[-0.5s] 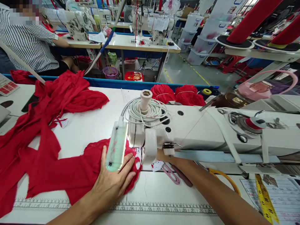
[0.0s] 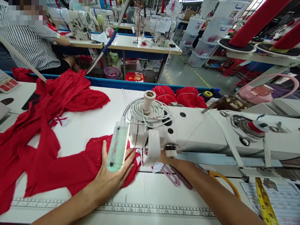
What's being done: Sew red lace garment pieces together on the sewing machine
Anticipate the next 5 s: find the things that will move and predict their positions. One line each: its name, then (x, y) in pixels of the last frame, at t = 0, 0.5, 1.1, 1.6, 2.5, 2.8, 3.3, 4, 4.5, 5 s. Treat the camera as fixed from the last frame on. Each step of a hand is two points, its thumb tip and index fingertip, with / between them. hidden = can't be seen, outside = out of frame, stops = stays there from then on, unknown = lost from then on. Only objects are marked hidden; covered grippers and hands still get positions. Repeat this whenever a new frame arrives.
red lace garment piece: (88, 168) (84, 169) (84, 191) (65, 206) (69, 199) (70, 208) (51, 223) (72, 212) (67, 213) (73, 214)

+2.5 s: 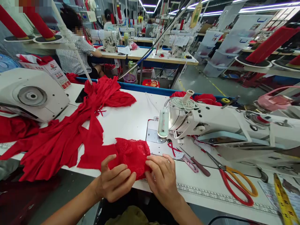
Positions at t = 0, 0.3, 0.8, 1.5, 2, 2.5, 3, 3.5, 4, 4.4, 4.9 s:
red lace garment piece: (124, 157) (127, 161) (125, 161) (128, 164) (128, 162) (131, 164) (130, 161) (130, 165) (130, 165) (130, 161) (128, 165)
small red strap loop with white label: (173, 149) (173, 149) (173, 149) (173, 149) (173, 149) (173, 149) (173, 147) (160, 153) (170, 149) (165, 152) (156, 149)
left hand: (127, 175)/(134, 179) (127, 154)/(135, 157) (130, 148)/(132, 147) (139, 149)/(142, 154) (137, 146)/(137, 151) (148, 148)/(150, 152) (149, 140)/(150, 144) (157, 150)/(157, 157) (148, 146)/(148, 150) (162, 161)/(159, 165) (152, 142)/(151, 147)
right hand: (149, 168)/(145, 163) (152, 167)/(156, 157) (152, 155)/(148, 156) (146, 147)/(146, 140) (163, 157)/(158, 154) (147, 162)/(150, 167) (177, 146)/(173, 145) (161, 147)/(162, 151) (172, 144)/(170, 145) (167, 149)/(166, 149) (157, 144)/(156, 146)

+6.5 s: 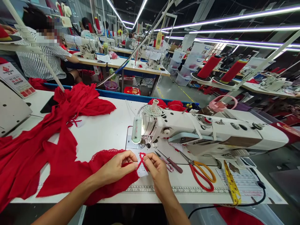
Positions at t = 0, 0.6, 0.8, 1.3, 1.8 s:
red lace garment piece: (107, 174) (102, 178) (102, 178) (98, 176) (88, 179)
small red strap loop with white label: (142, 162) (129, 159) (125, 158) (119, 155) hidden
left hand: (137, 163)/(136, 165) (126, 154)/(124, 158) (123, 153)/(121, 156) (116, 144)/(115, 148) (106, 142)/(109, 144)
right hand: (144, 156)/(143, 161) (131, 155)/(131, 160) (128, 154)/(128, 159) (128, 170)/(118, 162) (108, 156)/(108, 164)

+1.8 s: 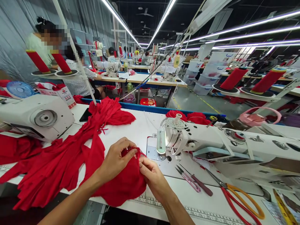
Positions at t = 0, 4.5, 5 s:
red lace garment piece: (122, 180) (146, 175) (141, 179)
right hand: (139, 162)/(136, 169) (163, 166)/(160, 157) (161, 167)/(160, 160)

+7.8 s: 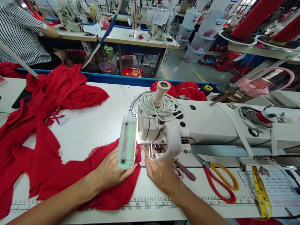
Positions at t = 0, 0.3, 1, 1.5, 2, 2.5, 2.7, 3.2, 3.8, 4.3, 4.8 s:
red lace garment piece: (101, 174) (100, 173) (103, 173) (103, 173) (101, 174) (100, 173) (100, 173) (98, 177) (94, 184) (97, 179) (100, 176)
left hand: (135, 162)/(137, 158) (136, 161)/(138, 154) (135, 160)/(139, 150) (136, 161)/(136, 159) (136, 163)/(138, 159) (136, 161)/(138, 156) (136, 161)/(138, 156) (138, 172)/(136, 163) (119, 162)/(124, 161) (126, 161)/(133, 156) (136, 171)/(135, 159)
right hand: (150, 155)/(142, 146) (149, 155)/(143, 149) (150, 157)/(143, 150) (157, 151)/(151, 150) (159, 150)/(152, 152) (157, 153)/(150, 156) (156, 154)/(150, 156) (154, 151)/(152, 159) (150, 160)/(143, 160) (142, 165)/(139, 164) (145, 166)/(139, 163)

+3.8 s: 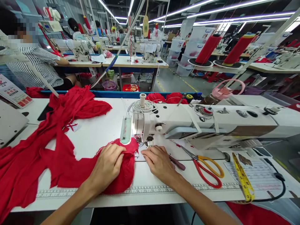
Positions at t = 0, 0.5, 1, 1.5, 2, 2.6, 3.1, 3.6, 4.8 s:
red lace garment piece: (104, 169) (106, 167) (108, 165) (108, 164) (107, 162) (107, 162) stops
left hand: (122, 153)/(126, 153) (127, 152)/(133, 150) (136, 163)/(135, 154) (132, 158)/(135, 152) (126, 151)/(131, 147) (129, 151)/(133, 151) (131, 151)/(132, 152) (131, 152)/(135, 150) (136, 155)/(137, 150)
right hand: (146, 153)/(141, 154) (140, 157)/(138, 157) (142, 157)/(138, 156) (143, 156)/(139, 155) (143, 156)/(138, 154) (137, 156)/(136, 149) (139, 156)/(137, 149) (140, 157)/(137, 150) (146, 151)/(136, 144)

